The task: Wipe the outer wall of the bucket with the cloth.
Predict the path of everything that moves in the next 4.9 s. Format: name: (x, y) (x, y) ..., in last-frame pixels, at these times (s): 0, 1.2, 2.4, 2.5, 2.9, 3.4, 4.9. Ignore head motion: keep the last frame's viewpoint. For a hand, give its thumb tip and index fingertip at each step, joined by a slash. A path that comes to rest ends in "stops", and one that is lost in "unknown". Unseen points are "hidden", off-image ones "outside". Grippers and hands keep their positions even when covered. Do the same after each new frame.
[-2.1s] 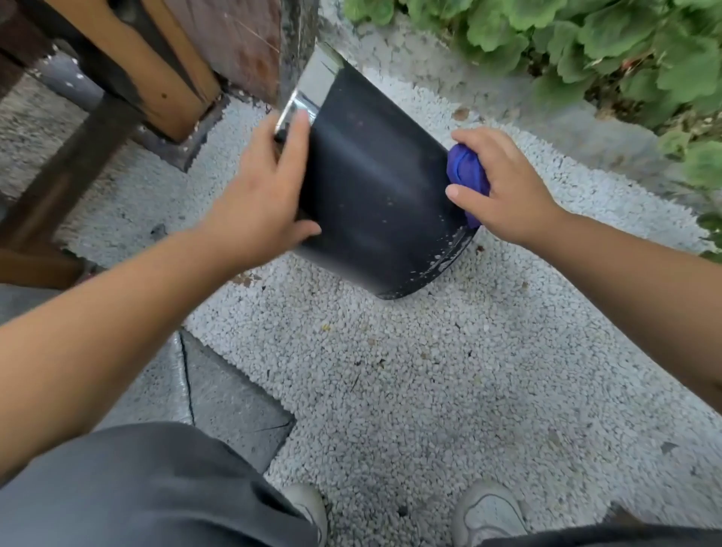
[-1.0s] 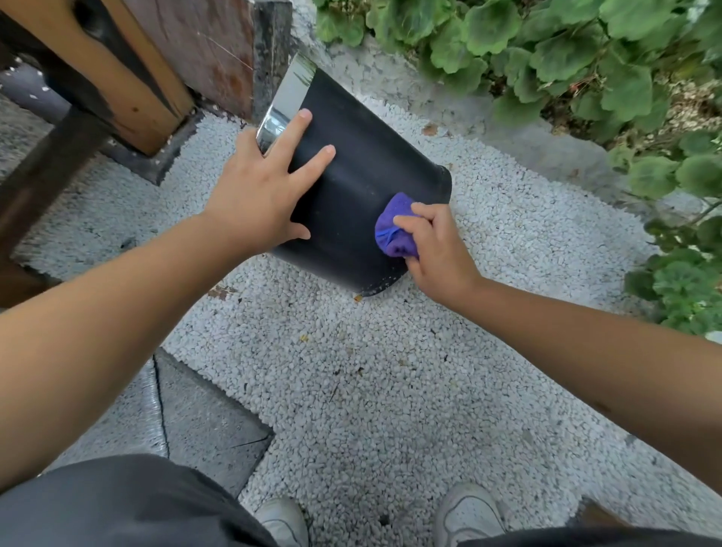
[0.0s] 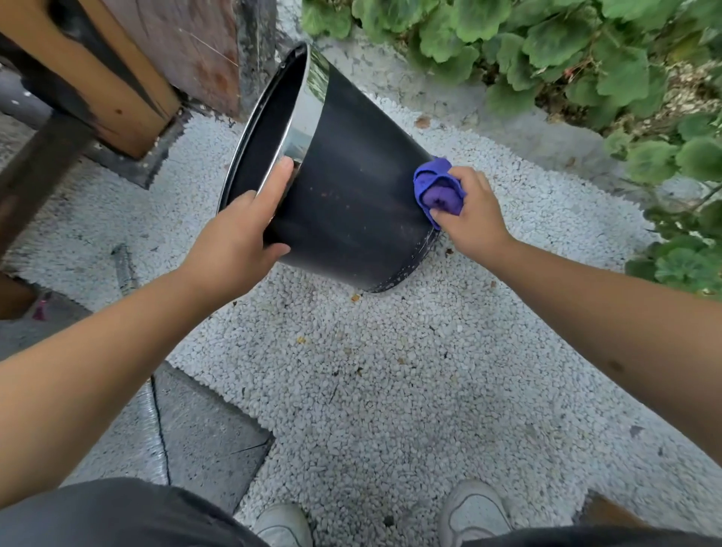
black bucket with silver rim: (331, 180) (319, 209) (302, 217) (296, 220) (323, 226) (347, 210) (310, 199)
purple cloth: (438, 189) (415, 199) (380, 272) (373, 272) (442, 219) (449, 215) (418, 222)
left hand: (286, 249)/(282, 154) (266, 262)/(287, 185) (228, 266)/(192, 223) (231, 272)/(202, 265) (285, 219)/(261, 132) (308, 255)/(318, 165) (281, 237)/(278, 139)
right hand: (434, 212)/(441, 180) (411, 217)/(409, 177) (394, 285)/(371, 247) (388, 286)/(364, 248) (433, 252)/(432, 212) (430, 235)/(436, 201) (414, 225)/(405, 199)

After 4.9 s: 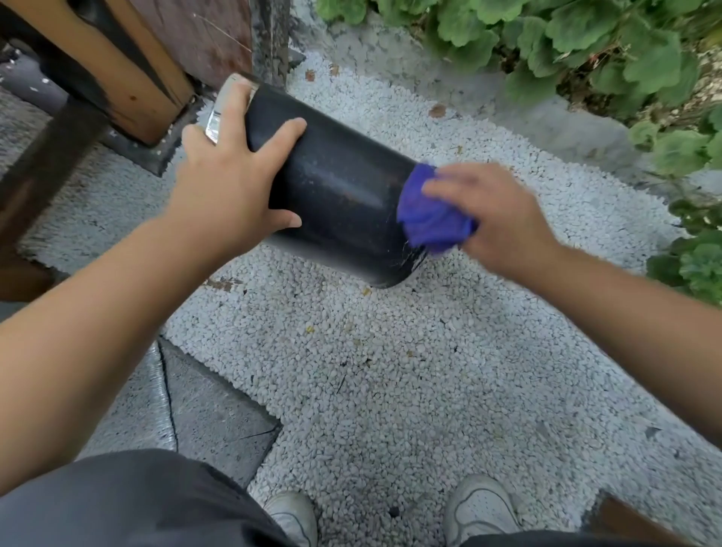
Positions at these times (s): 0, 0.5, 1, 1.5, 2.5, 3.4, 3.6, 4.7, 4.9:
black bucket with silver rim: (322, 186) (324, 189) (338, 187) (338, 180) (345, 190) (358, 189) (355, 184) stops
purple cloth: (432, 211) (434, 198) (432, 250) (415, 297) (473, 187) (463, 203) (409, 276) (449, 215) (409, 262)
left hand: (291, 224)/(291, 123) (295, 231)/(291, 131) (301, 233)/(305, 129) (302, 223)/(287, 106) (288, 195)/(267, 140) (313, 220)/(295, 109) (311, 214)/(291, 106) (307, 224)/(291, 117) (310, 215)/(295, 110)
right hand: (427, 213)/(419, 186) (422, 226)/(434, 181) (433, 279)/(423, 242) (407, 323)/(403, 276) (461, 186)/(467, 176) (461, 223)/(454, 185) (420, 297)/(404, 274) (443, 244)/(446, 202) (415, 293)/(400, 268)

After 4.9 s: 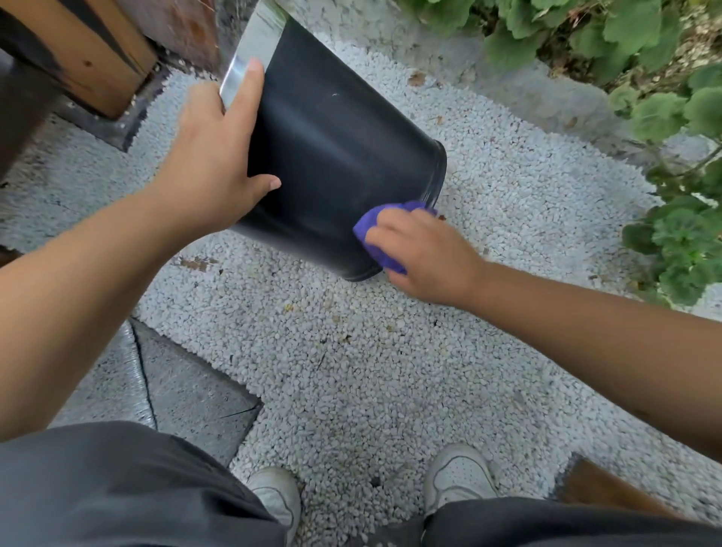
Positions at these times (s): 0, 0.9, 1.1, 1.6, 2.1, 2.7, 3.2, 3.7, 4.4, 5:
black bucket with silver rim: (323, 151) (325, 155) (313, 183) (318, 189) (318, 190) (316, 192) (287, 193) (313, 199) (314, 191) (301, 185)
purple cloth: (384, 233) (477, 165) (460, 175) (420, 197) (365, 259) (344, 333) (421, 231) (459, 200) (429, 185) (380, 250)
left hand: (278, 184)/(253, 67) (260, 171)/(239, 170) (263, 146)/(251, 148) (246, 254)/(265, 155) (248, 231)/(257, 137) (255, 232)/(213, 124) (223, 194)/(192, 177) (258, 239)/(270, 145) (270, 234)/(278, 128) (269, 217)/(268, 116)
right hand: (390, 265)/(375, 239) (484, 150)/(489, 131) (459, 165)/(466, 139) (412, 206)/(413, 166) (367, 292)/(350, 256) (363, 343)/(334, 331) (415, 223)/(417, 200) (448, 186)/(444, 174) (412, 193)/(405, 158) (375, 286)/(359, 272)

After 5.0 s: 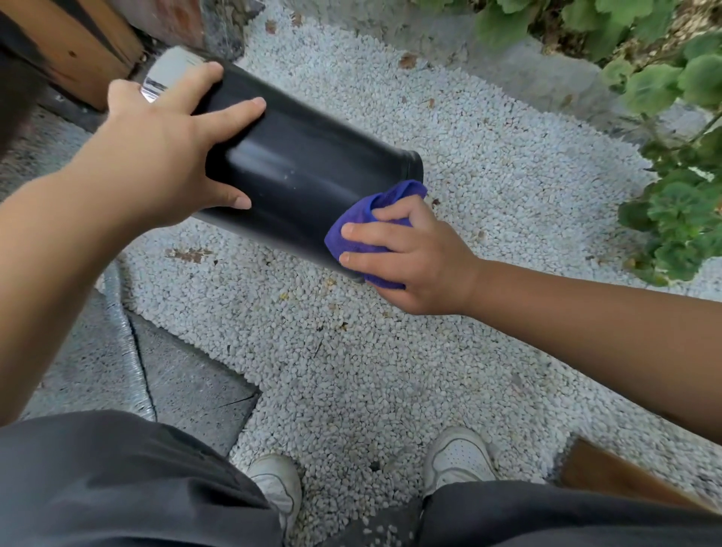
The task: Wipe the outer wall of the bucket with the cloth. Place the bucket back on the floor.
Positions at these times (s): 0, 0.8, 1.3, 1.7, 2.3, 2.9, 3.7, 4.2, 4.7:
black bucket with silver rim: (288, 167) (339, 138) (308, 167) (300, 167) (306, 169) (323, 174) (282, 84) (281, 113) (279, 85)
purple cloth: (370, 231) (426, 215) (435, 177) (408, 192) (373, 266) (320, 372) (422, 111) (413, 145) (410, 121)
left hand: (255, 199)/(252, 96) (289, 143)/(254, 47) (278, 115)/(261, 50) (266, 152)/(232, 73) (271, 144)/(234, 62) (269, 166)/(245, 136) (273, 140)/(277, 127) (158, 73)/(111, 76) (180, 110)/(180, 80)
right hand: (366, 267)/(349, 254) (421, 247)/(410, 232) (432, 184)/(428, 151) (400, 216)/(403, 160) (373, 306)/(346, 277) (320, 381)/(287, 354) (362, 45)/(380, 109) (358, 102)/(378, 138) (376, 79)/(395, 92)

